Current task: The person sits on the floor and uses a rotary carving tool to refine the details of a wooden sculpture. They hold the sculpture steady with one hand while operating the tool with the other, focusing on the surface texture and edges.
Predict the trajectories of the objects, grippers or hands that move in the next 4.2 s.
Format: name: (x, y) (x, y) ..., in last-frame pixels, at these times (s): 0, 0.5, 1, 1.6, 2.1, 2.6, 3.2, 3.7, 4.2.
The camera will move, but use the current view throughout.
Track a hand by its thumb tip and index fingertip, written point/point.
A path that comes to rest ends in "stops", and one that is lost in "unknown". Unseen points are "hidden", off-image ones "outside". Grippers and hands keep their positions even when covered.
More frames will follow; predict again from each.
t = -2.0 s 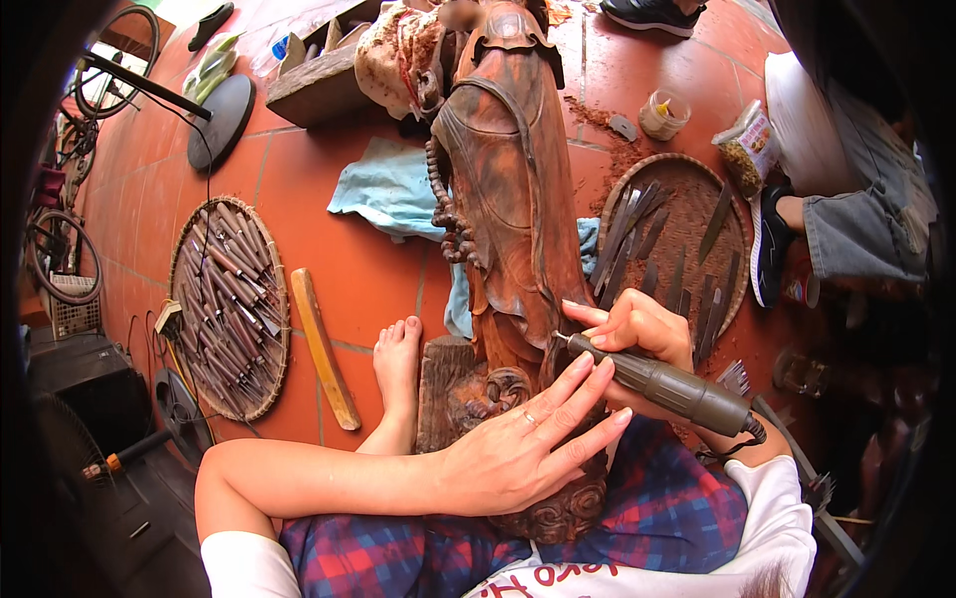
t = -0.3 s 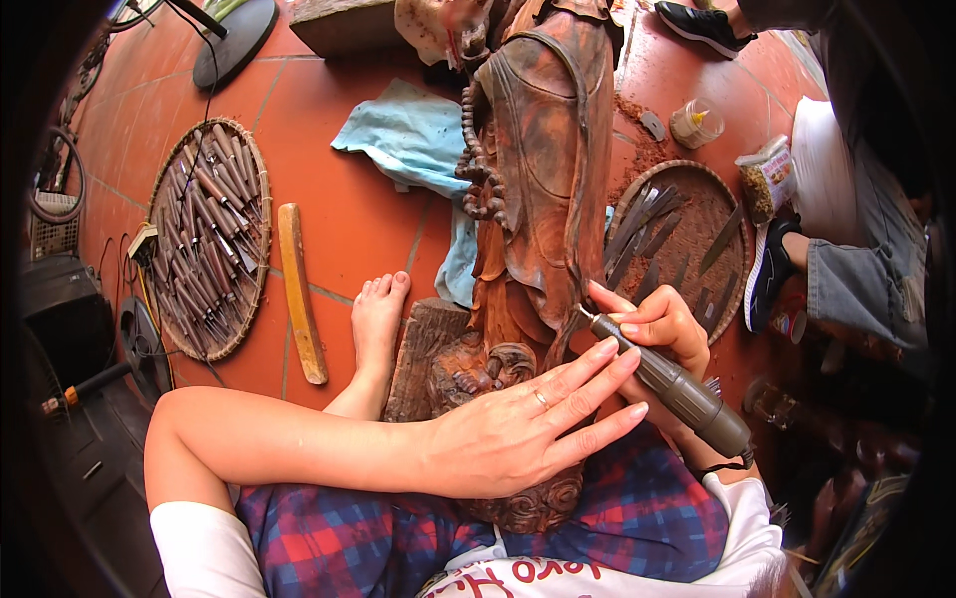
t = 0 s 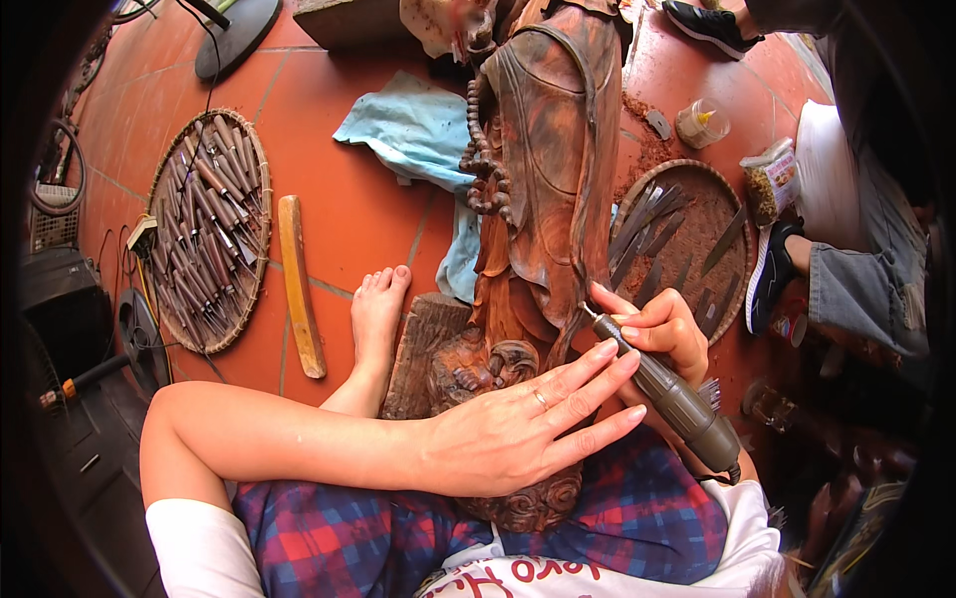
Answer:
gray rotary carving tool: (671, 392) (670, 402) (663, 409) (672, 406) (666, 404) (663, 410) (668, 406) (673, 396) (673, 400)
left hand: (566, 445)/(637, 409) (562, 460)/(636, 427) (552, 478)/(627, 446) (560, 493)/(631, 457) (570, 473)/(646, 434) (563, 479)/(637, 440) (564, 479)/(639, 440) (570, 477)/(642, 436) (571, 485)/(641, 445)
right hand: (596, 363)/(624, 334) (596, 374)/(619, 349) (587, 381)/(614, 364) (600, 391)/(617, 373) (597, 382)/(616, 361) (593, 386)/(612, 367) (597, 386)/(613, 367) (596, 386)/(617, 364) (600, 396)/(615, 371)

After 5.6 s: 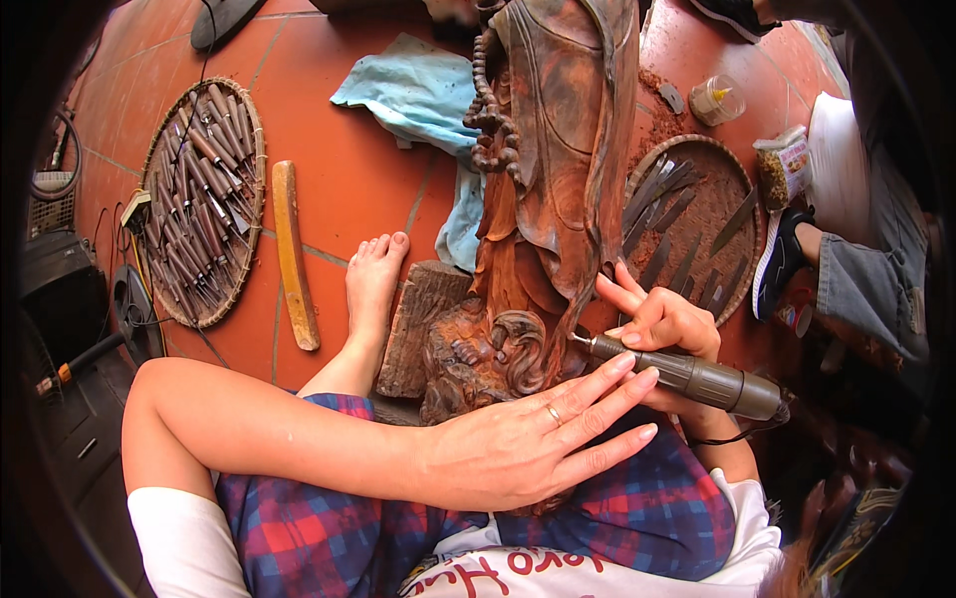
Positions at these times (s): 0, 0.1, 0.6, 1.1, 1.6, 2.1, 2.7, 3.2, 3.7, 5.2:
gray rotary carving tool: (687, 375) (687, 376) (689, 411) (714, 354) (695, 361) (692, 351) (687, 342) (691, 343) (685, 371) (679, 366)
left hand: (570, 462)/(649, 422) (569, 463)/(647, 425) (556, 506)/(639, 466) (587, 470)/(667, 428) (577, 445)/(651, 405) (572, 429)/(644, 381) (570, 424)/(647, 380) (573, 422)/(649, 379) (562, 439)/(638, 402) (570, 433)/(647, 388)
right hand: (608, 374)/(625, 344) (608, 377)/(625, 346) (615, 393)/(633, 379) (636, 329)/(663, 325) (610, 326)/(648, 311) (613, 306)/(640, 289) (605, 305)/(640, 281) (612, 293)/(642, 280) (607, 327)/(640, 315) (608, 330)/(634, 302)

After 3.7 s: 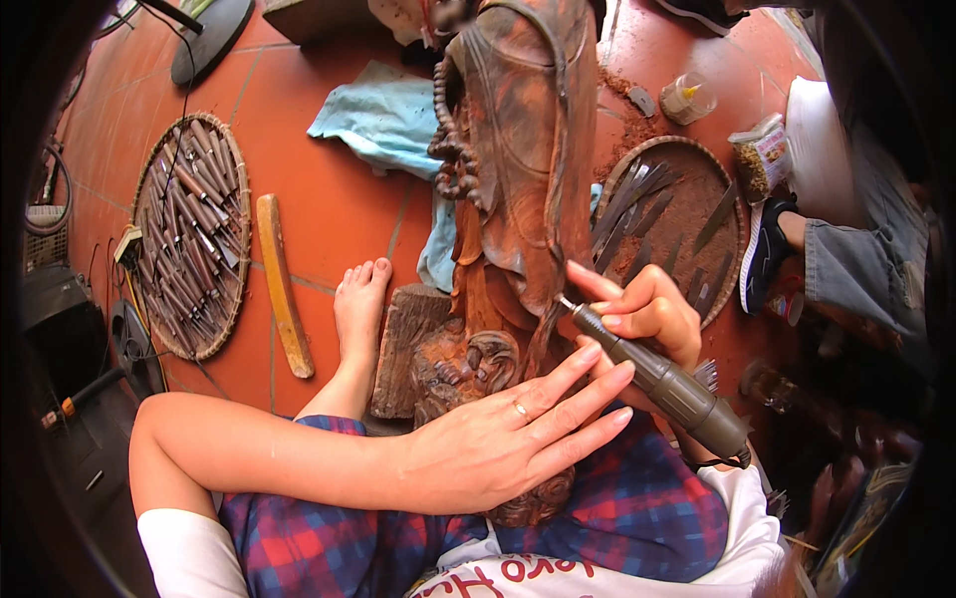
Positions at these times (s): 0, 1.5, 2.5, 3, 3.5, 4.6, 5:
gray rotary carving tool: (660, 378) (654, 374) (654, 383) (657, 383) (656, 386) (748, 285) (774, 266)
carved wooden robed statue: (517, 227) (517, 227) (517, 227) (517, 227) (517, 227) (523, 202) (519, 199)
left hand: (545, 452)/(616, 412) (552, 446)/(623, 397) (549, 454)/(625, 408) (546, 457)/(623, 412) (542, 464)/(618, 416) (535, 454)/(596, 418) (522, 391)/(559, 311)
right hand: (577, 340)/(610, 326) (578, 343)/(602, 313) (575, 356)/(603, 330) (571, 353)/(600, 331) (574, 360)/(600, 340) (670, 259)/(696, 248) (712, 225)/(739, 223)

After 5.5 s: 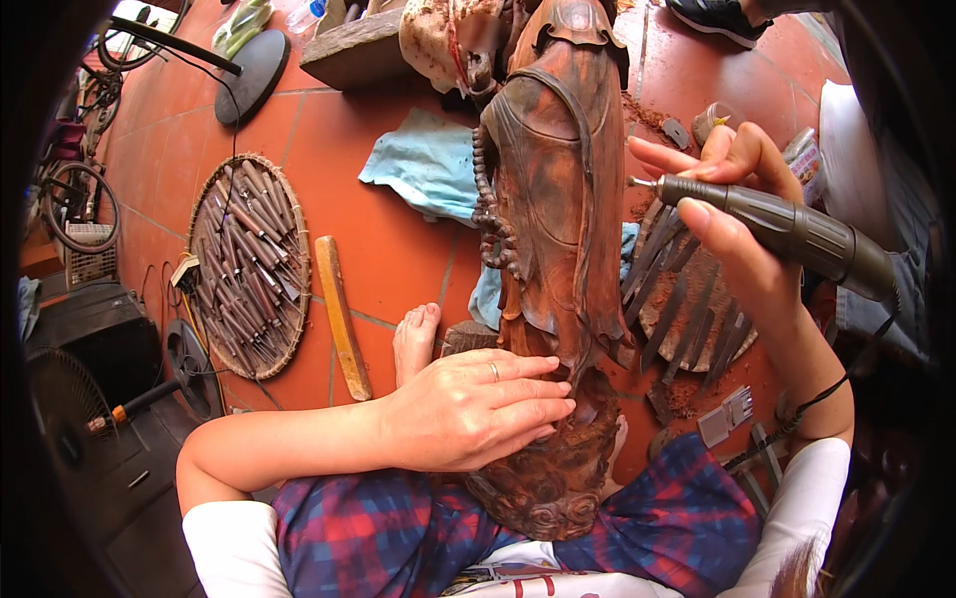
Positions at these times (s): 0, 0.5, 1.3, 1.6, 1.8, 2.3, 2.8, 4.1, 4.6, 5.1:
gray rotary carving tool: (777, 224) (871, 312) (660, 331) (649, 314) (646, 315) (648, 312) (645, 356) (655, 351) (661, 375) (663, 356)
carved wooden robed statue: (554, 247) (541, 237) (543, 190) stops
left hand: (537, 431)/(562, 402) (537, 463)/(575, 449) (517, 427)/(616, 338) (524, 406)/(611, 311) (524, 400)/(606, 309) (529, 395)/(608, 301) (517, 414)/(599, 339) (521, 415)/(609, 344) (516, 433)/(605, 377) (517, 429)/(608, 366)
right hand: (687, 202)/(716, 186) (779, 267)/(815, 254) (609, 262)/(644, 260) (599, 251)/(633, 246) (597, 247)/(630, 242) (597, 243)/(633, 241) (599, 279)/(628, 283) (601, 280)/(636, 282) (605, 301)/(637, 303) (607, 290)/(637, 293)

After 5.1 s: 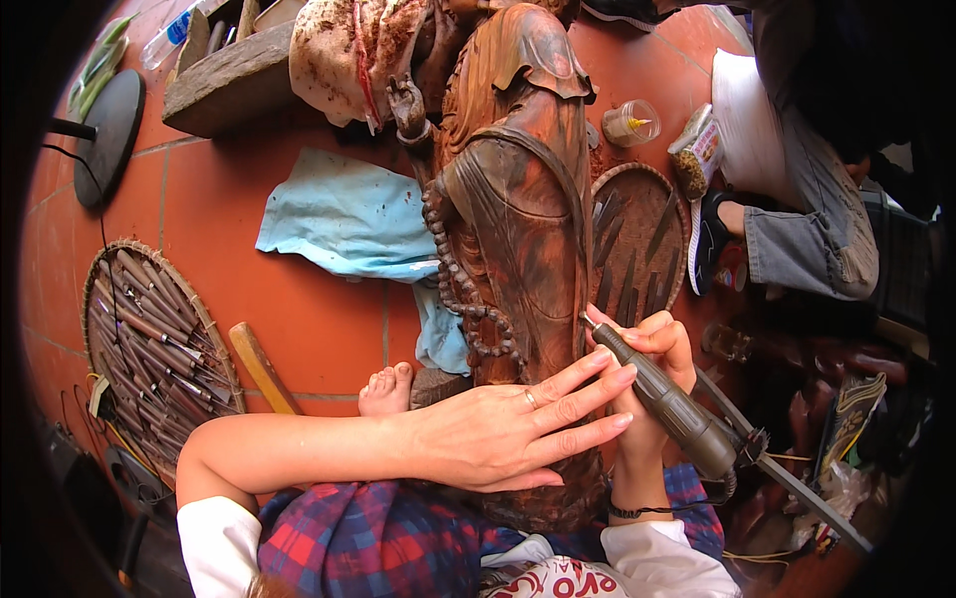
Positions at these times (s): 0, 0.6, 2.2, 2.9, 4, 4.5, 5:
gray rotary carving tool: (663, 396) (670, 400) (684, 404) (685, 407) (769, 410) (754, 532) (760, 522)
carved wooden robed statue: (526, 266) (526, 266) (526, 266) (526, 266) (562, 290) (670, 538) (681, 553)
left hand: (556, 481)/(628, 419) (561, 488)/(631, 430) (551, 504)/(629, 455) (550, 510)/(616, 484) (548, 512)/(585, 494) unknown
right hand: (600, 349)/(627, 347) (601, 354)/(630, 354) (603, 377)/(631, 374) (616, 393)/(630, 383) (713, 389)/(736, 386) (733, 523)/(747, 519) (736, 527)/(751, 516)

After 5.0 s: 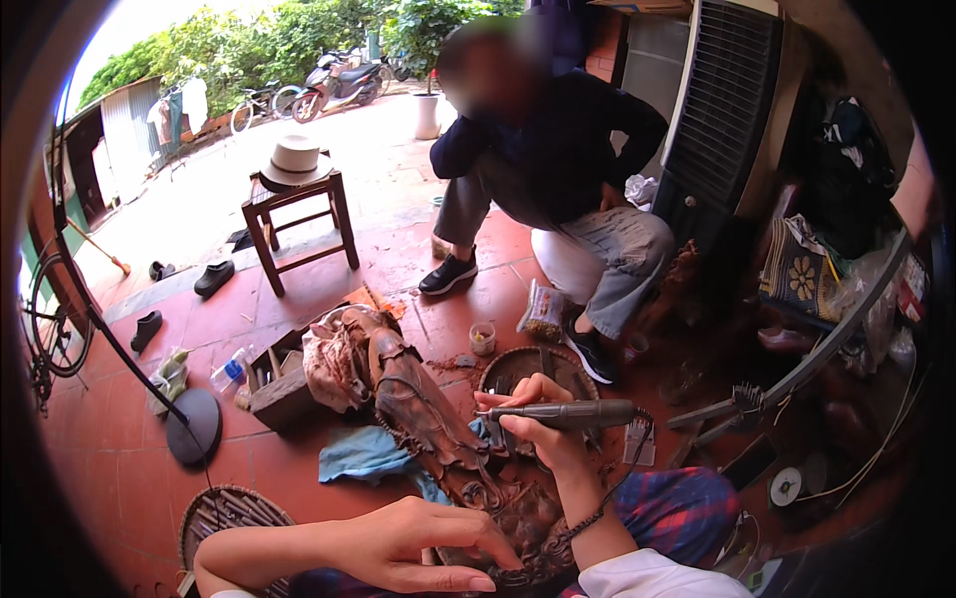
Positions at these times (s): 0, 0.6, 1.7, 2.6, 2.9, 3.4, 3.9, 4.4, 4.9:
gray rotary carving tool: (565, 414) (509, 389) (477, 350) (470, 378) (468, 376) (470, 379) (477, 377) (472, 374) (477, 368)
left hand: outside/(512, 582) (483, 499)/(507, 476) (499, 451)/(513, 419) (482, 430)/(494, 396) (483, 432)/(494, 397) (481, 433)/(488, 397) (488, 442)/(501, 406) (494, 433)/(498, 394) (346, 327)/(341, 298)
right hand: (503, 418)/(517, 410) (483, 398)/(491, 389) (458, 357)/(465, 347) (441, 388)/(454, 380) (440, 387)/(452, 379) (444, 391)/(452, 383) (448, 392)/(459, 385) (446, 388)/(455, 380) (451, 376)/(461, 368)

